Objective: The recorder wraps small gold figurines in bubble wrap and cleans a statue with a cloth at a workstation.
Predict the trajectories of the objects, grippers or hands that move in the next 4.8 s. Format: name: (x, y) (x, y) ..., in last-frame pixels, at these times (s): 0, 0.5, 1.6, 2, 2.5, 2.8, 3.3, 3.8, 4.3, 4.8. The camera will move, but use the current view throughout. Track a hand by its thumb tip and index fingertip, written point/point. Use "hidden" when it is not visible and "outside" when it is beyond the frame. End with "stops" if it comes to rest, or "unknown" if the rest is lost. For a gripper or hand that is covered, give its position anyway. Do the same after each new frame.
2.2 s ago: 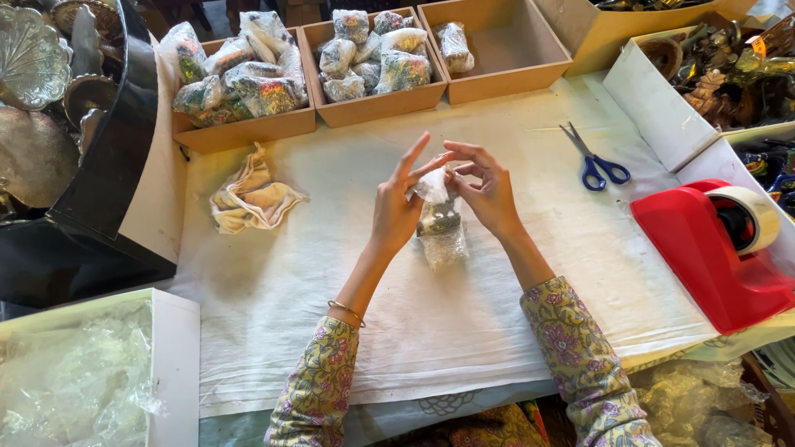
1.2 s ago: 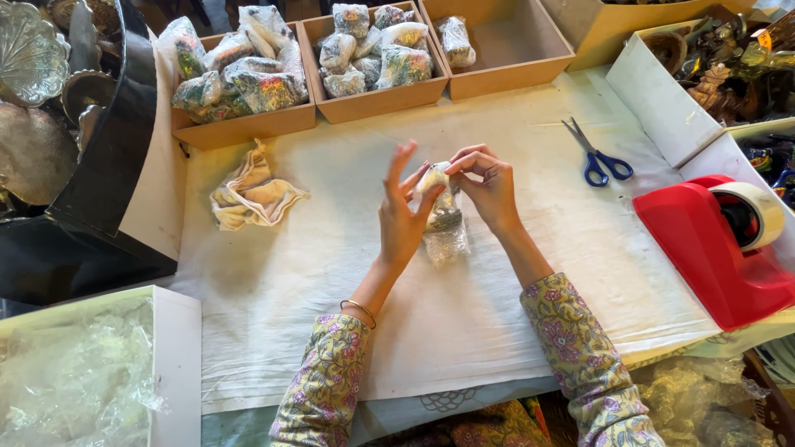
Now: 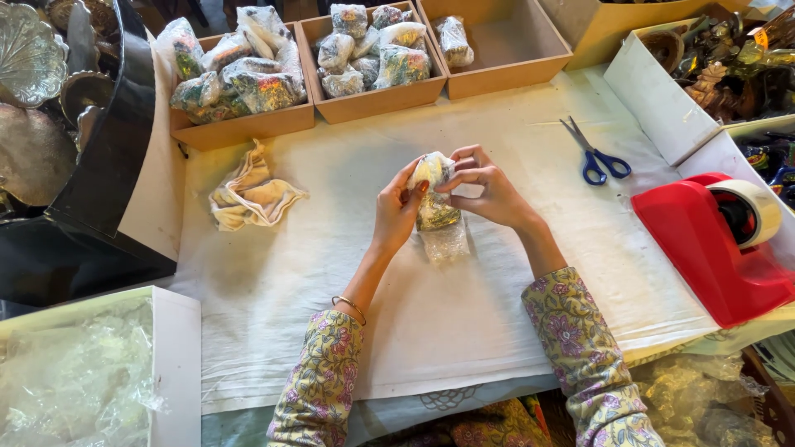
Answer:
gold figurine in bubble wrap: (439, 205) (439, 205) (426, 189) (414, 183) (417, 186) (415, 186) (415, 185) (415, 181) (420, 181) (423, 181)
strip of clear tape: hidden hidden hidden hidden (792, 250) (783, 253) outside outside (791, 312) (461, 201)
left hand: (426, 182)/(423, 157) (428, 185)/(424, 159) (419, 181)/(412, 174) (409, 176)/(405, 172) (412, 176)/(408, 172) (412, 176)/(409, 173) (411, 175)/(408, 170) (411, 172)/(408, 169) (415, 171)/(408, 163) (418, 173)/(413, 167)
right hand: (446, 204)/(438, 190) (444, 194)/(449, 158) (554, 180)/(568, 157) outside outside (794, 260)/outside outside outside outside (465, 201)/(479, 183)

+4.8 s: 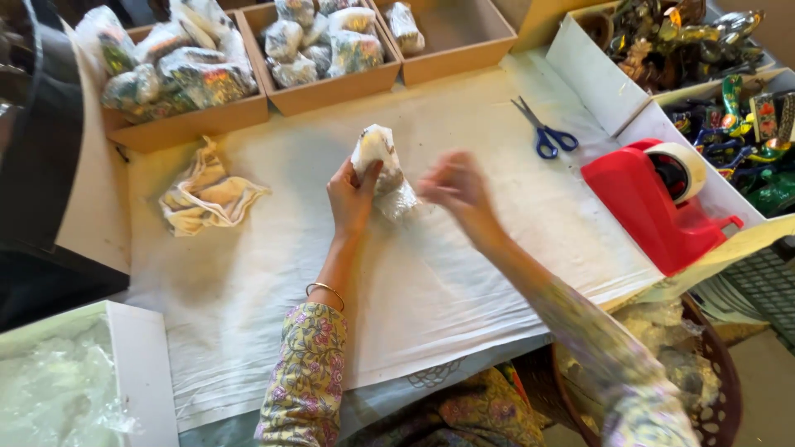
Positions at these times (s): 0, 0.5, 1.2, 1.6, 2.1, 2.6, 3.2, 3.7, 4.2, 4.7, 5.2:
gold figurine in bubble wrap: (384, 170) (379, 172) (377, 173) (371, 172) (360, 168) (384, 155) (399, 143) (404, 151) (405, 153) (400, 159) (399, 164)
strip of clear tape: (422, 186) (390, 162) (391, 166) hidden hidden hidden hidden hidden hidden hidden hidden
left hand: (378, 162)/(373, 157) (373, 162)/(369, 154) (381, 162)/(367, 151) (368, 160)/(360, 150) (348, 153)/(341, 145) (340, 151)/(330, 138) (387, 165)/(387, 164) (385, 153)/(382, 146) (389, 152)/(389, 141) (401, 150)/(393, 143) (388, 146)/(390, 132)
right hand: (426, 186)/(438, 168) (389, 165)/(406, 157) (385, 164)/(404, 160) (380, 166)/(389, 149) (392, 172)/(396, 137) (409, 157)/(423, 132) (432, 150)/(424, 133) (425, 146)/(421, 152) (431, 140)/(420, 143) (416, 148)/(427, 144) (405, 152)/(412, 143)

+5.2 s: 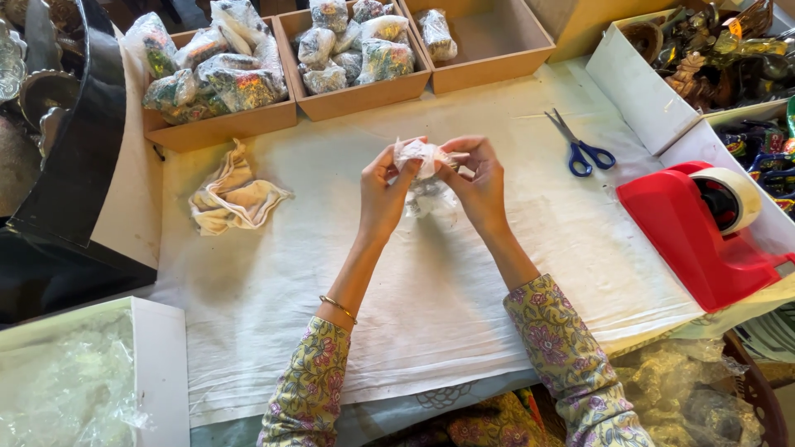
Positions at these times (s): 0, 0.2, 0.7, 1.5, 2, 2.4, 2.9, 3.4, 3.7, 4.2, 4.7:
left hand: (417, 157)/(420, 142) (420, 157)/(427, 141) (441, 179)/(442, 167) (424, 162)/(421, 149) (427, 167)/(417, 149) (426, 166)/(400, 156) (432, 176)/(425, 183) (427, 179)/(416, 183) (422, 174)/(422, 179) (421, 176)/(408, 165) (424, 185)/(416, 160)
right hand: (435, 163)/(442, 154) (443, 160)/(452, 135) (453, 161)/(451, 149) (433, 175)/(434, 163) (436, 168)/(430, 149) (444, 159)/(440, 143) (450, 154)/(442, 143) (435, 171)/(436, 144) (438, 168)/(455, 130) (428, 175)/(431, 144) (426, 179)/(429, 141)

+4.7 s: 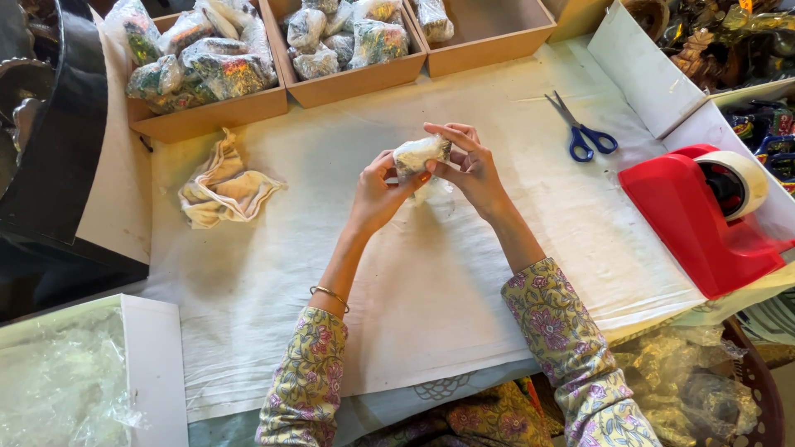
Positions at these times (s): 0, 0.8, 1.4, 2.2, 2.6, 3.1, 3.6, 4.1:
strip of clear tape: hidden hidden hidden (783, 223) outside outside outside outside
left hand: (423, 172)/(414, 147) (415, 161)/(414, 155) (409, 159)/(408, 154) stops
right hand: (425, 167)/(428, 126) (605, 133)/(648, 96) outside (787, 223)/(783, 220) outside outside outside outside

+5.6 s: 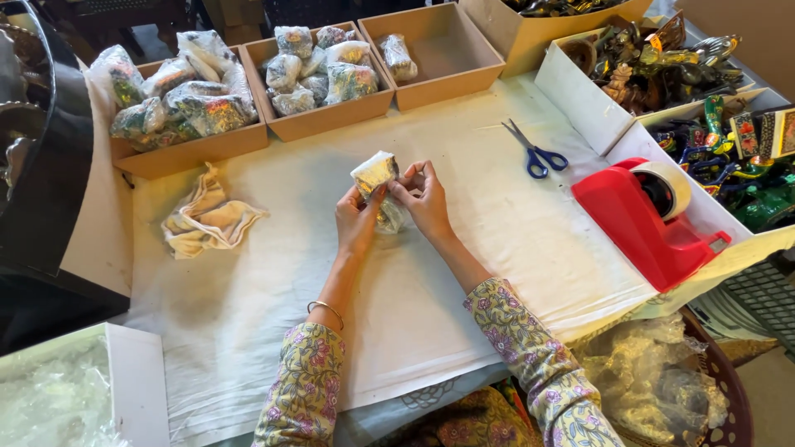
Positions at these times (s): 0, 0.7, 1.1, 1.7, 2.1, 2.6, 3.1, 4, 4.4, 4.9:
gold figurine in bubble wrap: (380, 187) (380, 188) (380, 187) (382, 187) (383, 188) (382, 190) (384, 191) (385, 192) (390, 188) (398, 189)
left hand: (382, 186)/(382, 180) (382, 188)/(383, 182) (381, 186)/(383, 180) (384, 188)/(385, 182) (385, 188)/(385, 184) (384, 190)/(385, 184) (382, 191)/(385, 185) (385, 189)/(386, 184) (391, 193)/(387, 184) (383, 202)/(396, 174)
right hand: (392, 183)/(409, 177) (399, 178)/(417, 175) (396, 181)/(414, 174) (394, 184)/(408, 180) (395, 186)/(410, 180) (395, 181)/(412, 178) (392, 183)/(410, 180) (396, 188)/(409, 182) (409, 185)/(409, 181) (415, 181)/(409, 171)

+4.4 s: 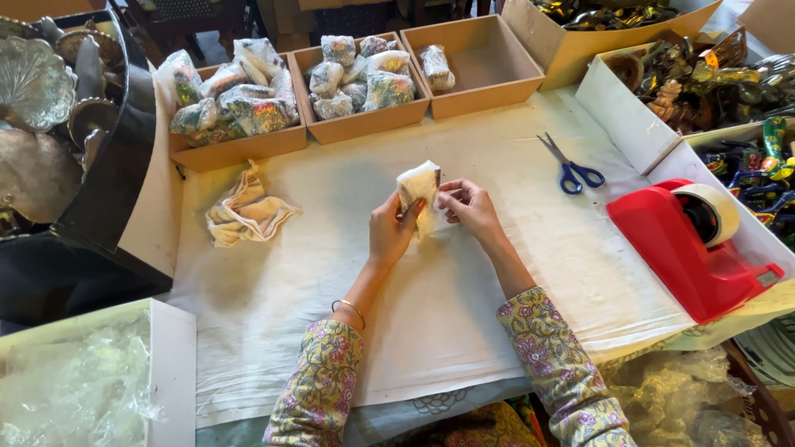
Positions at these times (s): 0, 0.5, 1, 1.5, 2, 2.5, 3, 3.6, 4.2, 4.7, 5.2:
gold figurine in bubble wrap: (421, 196) (429, 197) (420, 183) (433, 159) (505, 56) (456, 72) (455, 77) (452, 88) (455, 74) stops
left hand: (422, 201)/(418, 192) (413, 209)/(428, 183) (422, 203)/(422, 199) (426, 202)/(408, 178) (427, 211)/(422, 183) (429, 212)/(430, 188) (430, 210)/(429, 190) (425, 206)/(427, 192) (423, 199)/(418, 179) (463, 236)/(452, 199) (481, 263)/(479, 217)
right hand: (441, 194)/(440, 190) (446, 191)/(441, 181) (448, 191)/(445, 178) (460, 183)/(454, 180) (505, 59)/(508, 62) (482, 56)/(481, 73) (458, 85)/(439, 76) (449, 73)/(463, 95) (433, 139)/(437, 105) (533, 304)/(525, 254) (601, 270)/(601, 249)

